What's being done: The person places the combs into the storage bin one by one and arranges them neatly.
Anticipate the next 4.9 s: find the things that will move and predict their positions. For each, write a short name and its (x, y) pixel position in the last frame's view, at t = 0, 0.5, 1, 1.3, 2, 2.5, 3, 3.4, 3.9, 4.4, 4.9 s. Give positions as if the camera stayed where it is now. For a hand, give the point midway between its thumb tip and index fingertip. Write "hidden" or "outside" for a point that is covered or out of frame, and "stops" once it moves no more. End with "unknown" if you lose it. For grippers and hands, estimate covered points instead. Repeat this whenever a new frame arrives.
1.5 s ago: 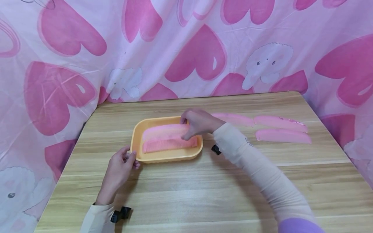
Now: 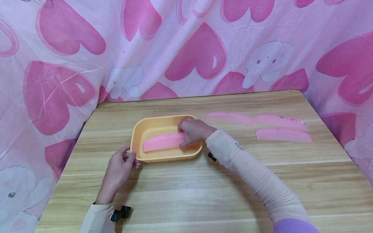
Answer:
pink plastic comb: (231, 118) (231, 118) (231, 118) (231, 118) (231, 118) (229, 117) (230, 117) (230, 118) (229, 119) (226, 117) (218, 114)
right hand: (180, 141) (185, 129) (203, 121) (214, 121) (232, 119) (234, 119) (235, 120) (236, 122) (236, 123) (233, 120) (226, 117)

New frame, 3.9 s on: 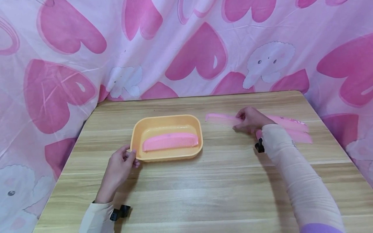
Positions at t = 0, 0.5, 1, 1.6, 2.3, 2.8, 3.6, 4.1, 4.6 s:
pink plastic comb: (230, 120) (227, 118) (219, 115) (202, 117) (175, 125) (169, 133) (170, 140) stops
right hand: (236, 124) (234, 120) (227, 118) (211, 120) (185, 127) (178, 134) (178, 140) (179, 138) (190, 126)

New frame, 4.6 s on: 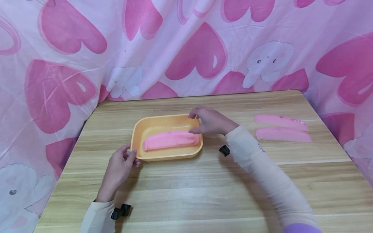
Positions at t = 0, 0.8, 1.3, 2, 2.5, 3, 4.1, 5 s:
pink plastic comb: (283, 135) (283, 135) (283, 135) (283, 134) (281, 134) (277, 134) (261, 132) (236, 122)
right hand: (190, 125) (240, 123) (270, 128) (290, 135) (288, 136) (284, 138) (267, 137) (245, 126)

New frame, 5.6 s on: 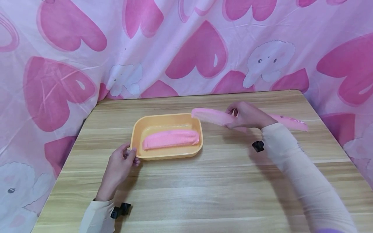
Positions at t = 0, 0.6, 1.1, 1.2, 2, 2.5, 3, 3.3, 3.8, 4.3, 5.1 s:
pink plastic comb: (220, 118) (202, 118) (187, 120) (184, 120) (169, 128) (170, 135) (171, 137) stops
right hand: (228, 122) (210, 121) (196, 124) (194, 124) (179, 131) (179, 136) (179, 138) (179, 137) (194, 124) (227, 119) (276, 121)

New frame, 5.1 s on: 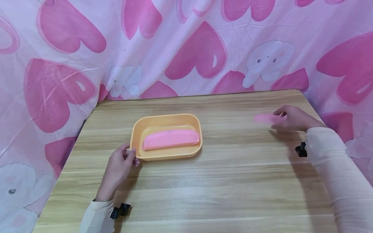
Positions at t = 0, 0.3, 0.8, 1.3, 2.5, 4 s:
pink comb with floral print: (279, 120) (279, 120) (279, 120) (279, 120) (254, 118) hidden
right hand: (275, 121) (282, 121) (287, 122) (288, 125) (262, 121) unknown

